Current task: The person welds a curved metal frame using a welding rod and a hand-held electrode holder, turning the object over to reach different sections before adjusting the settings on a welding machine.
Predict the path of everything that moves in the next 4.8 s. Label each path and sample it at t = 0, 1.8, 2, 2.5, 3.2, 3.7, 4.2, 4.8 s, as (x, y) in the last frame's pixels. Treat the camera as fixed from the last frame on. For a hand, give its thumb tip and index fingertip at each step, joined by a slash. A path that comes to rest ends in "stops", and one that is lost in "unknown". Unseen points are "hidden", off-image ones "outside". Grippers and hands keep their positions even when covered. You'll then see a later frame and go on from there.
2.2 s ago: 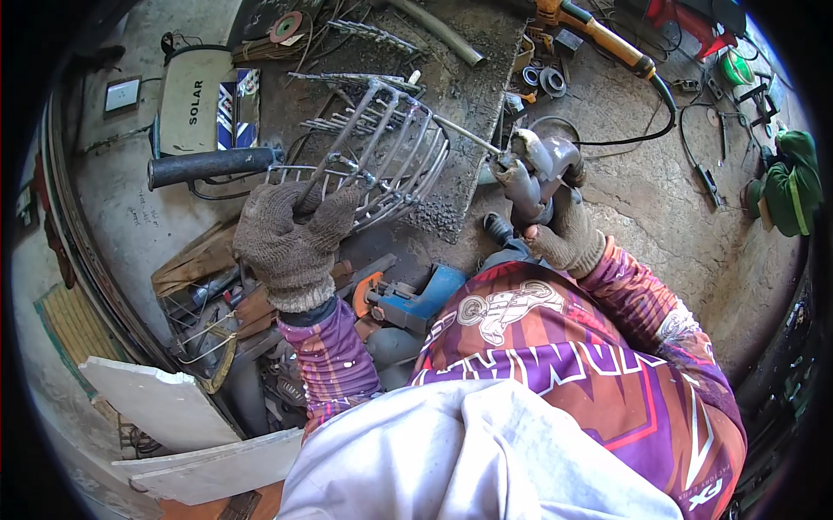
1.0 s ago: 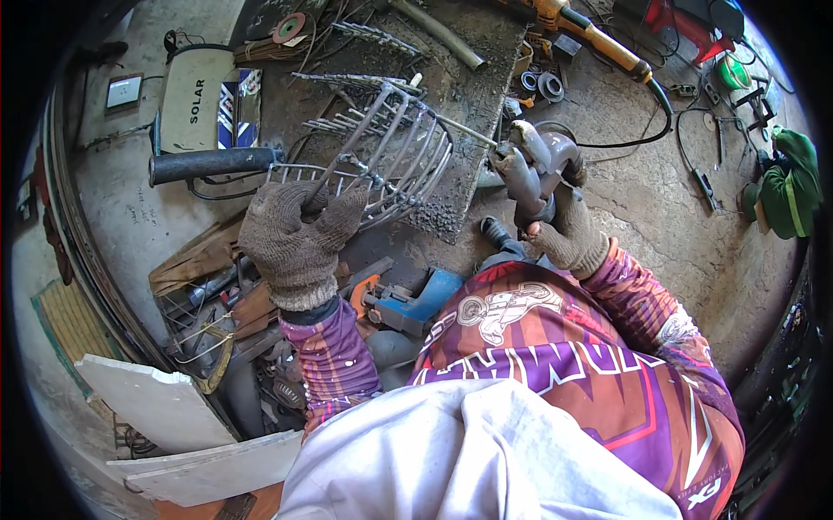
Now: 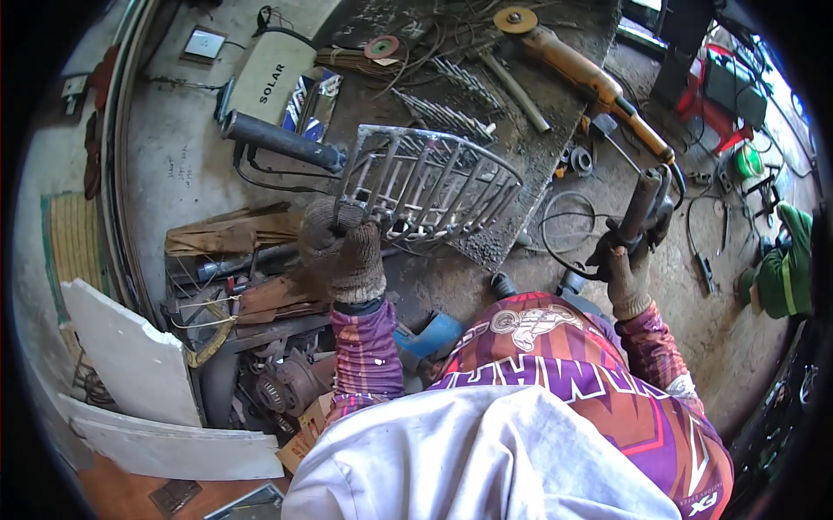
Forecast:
curved metal rod frame: (427, 185) (467, 167) (478, 163) (461, 162) (438, 187) (453, 170) (447, 174) (454, 176)
electrode holder with welding rod: (643, 208) (643, 207) (641, 209) (641, 207) (602, 211) (584, 223) (571, 214) (574, 212)
left hand: (371, 214)/(349, 212) (400, 205)/(410, 207) (401, 206)/(410, 200) (411, 210)/(398, 221) (414, 200)/(376, 202) (432, 169)/(404, 153) (423, 172)/(388, 167) (430, 173)/(399, 165)
right hand: (614, 246)/(613, 223) (621, 242)/(613, 228) (619, 243)/(613, 232) (618, 243)/(611, 228) (582, 262)/(584, 233) (561, 273)/(576, 229) (564, 267)/(567, 224) (564, 265)/(569, 223)

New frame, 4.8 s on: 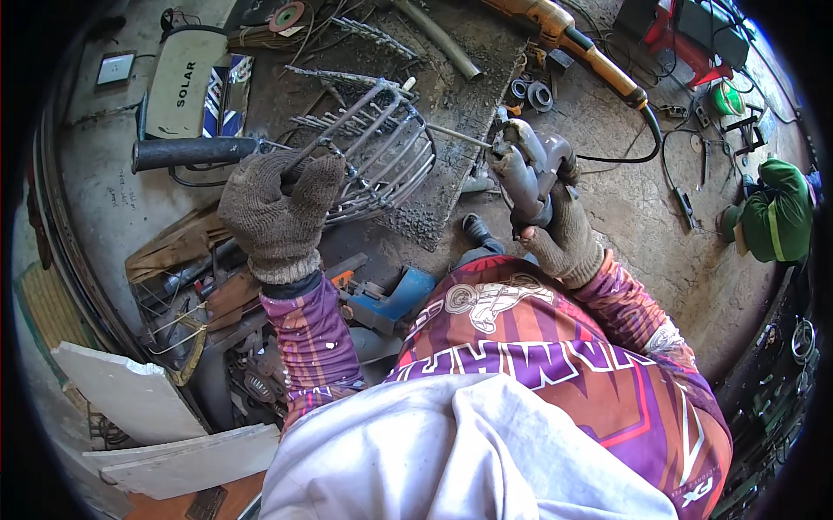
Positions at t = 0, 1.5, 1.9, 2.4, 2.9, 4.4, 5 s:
curved metal rod frame: (366, 153) (373, 150) (376, 148) (380, 147) (381, 145) (387, 144) (370, 152)
electrode holder with welding rod: (528, 169) (536, 170) (536, 169) (569, 166) (538, 166) (555, 160) (525, 164)
left hand: (334, 159)/(300, 155) (343, 154)/(306, 153) (342, 153)/(307, 147) (349, 152)/(312, 149) (348, 145)/(313, 143) (313, 136)/(302, 123) (281, 123)/(281, 130)
right hand: (519, 235)/(524, 182) (528, 233)/(532, 178) (526, 234)/(527, 186) (540, 224)/(538, 186) (528, 232)/(535, 177) (540, 225)/(549, 167) (515, 232)/(525, 175)

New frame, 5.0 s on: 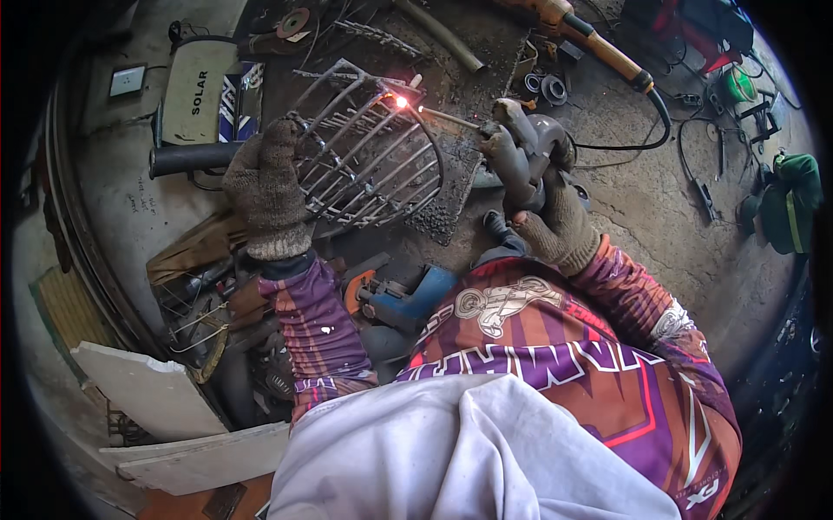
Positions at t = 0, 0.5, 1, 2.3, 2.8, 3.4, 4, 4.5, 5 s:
left hand: (281, 126)/(282, 133) (276, 130)/(282, 132) (280, 141)/(277, 129) (289, 117)/(285, 122) (293, 116)/(288, 118) (297, 132)/(282, 124) (288, 126)/(285, 125) (280, 123)/(286, 134) (287, 120)/(294, 129)
right hand: (514, 221)/(522, 163) (506, 220)/(514, 157) (501, 221)/(509, 168) (502, 222)/(518, 162) (499, 219)/(518, 162) (504, 208)/(492, 186) (511, 216)/(523, 155) (503, 223)/(514, 164) (503, 222)/(512, 169)

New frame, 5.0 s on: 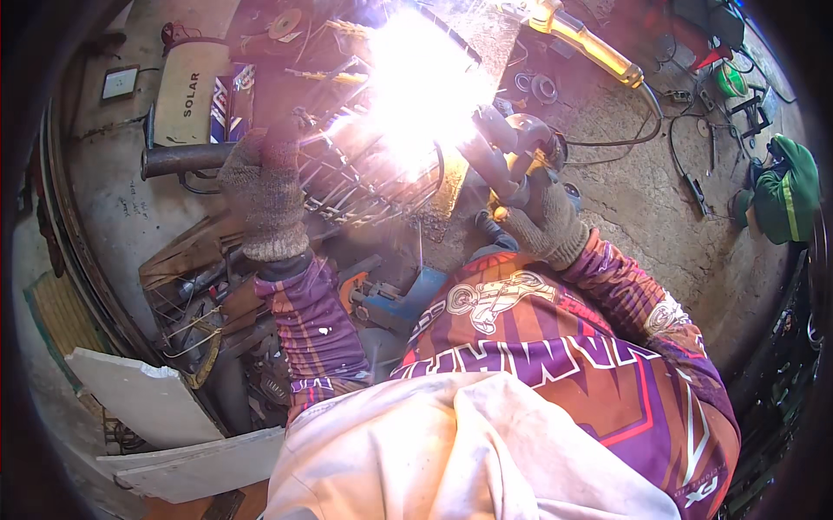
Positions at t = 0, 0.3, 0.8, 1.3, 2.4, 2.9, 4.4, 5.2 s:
electrode holder with welding rod: (508, 152) (526, 142) (510, 151) (505, 157) (518, 149) (508, 154) (511, 152) (515, 149)
left hand: (285, 121)/(291, 130) (281, 136)/(270, 138) (281, 126)/(278, 130) (282, 126)/(276, 127) (286, 122)/(281, 111) (294, 116)/(291, 123) stops
right hand: (497, 216)/(503, 164) (505, 210)/(509, 158) (502, 218)/(512, 160) (502, 223)/(508, 169) (509, 213)/(509, 144) (505, 221)/(512, 165) (509, 220)/(516, 165) (520, 218)/(507, 184)

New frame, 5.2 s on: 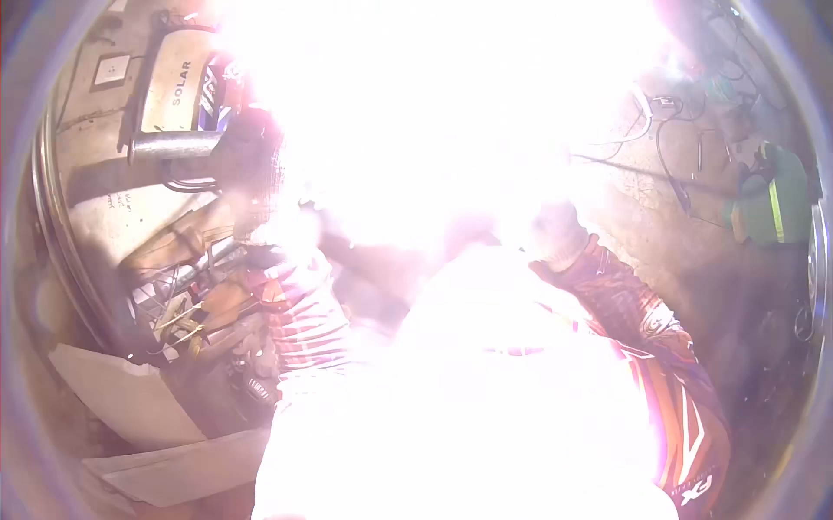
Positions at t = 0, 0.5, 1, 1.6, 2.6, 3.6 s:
curved metal rod frame: (370, 125) (372, 124) (373, 125) (372, 131) (386, 128) (389, 128)
electrode holder with welding rod: (509, 145) (511, 143) (509, 147) hidden (517, 161) (510, 170)
left hand: (292, 103)/(287, 108) (294, 84)/(291, 99) (297, 88)/(287, 100) (294, 111)/(279, 96) (314, 85)/(300, 92) (325, 72)/(311, 90)
right hand: (511, 214)/(500, 180) (507, 207)/(518, 153) (503, 215)/(513, 162) (510, 212)/(504, 177) (505, 221)/(520, 170) (507, 215)/(519, 173)

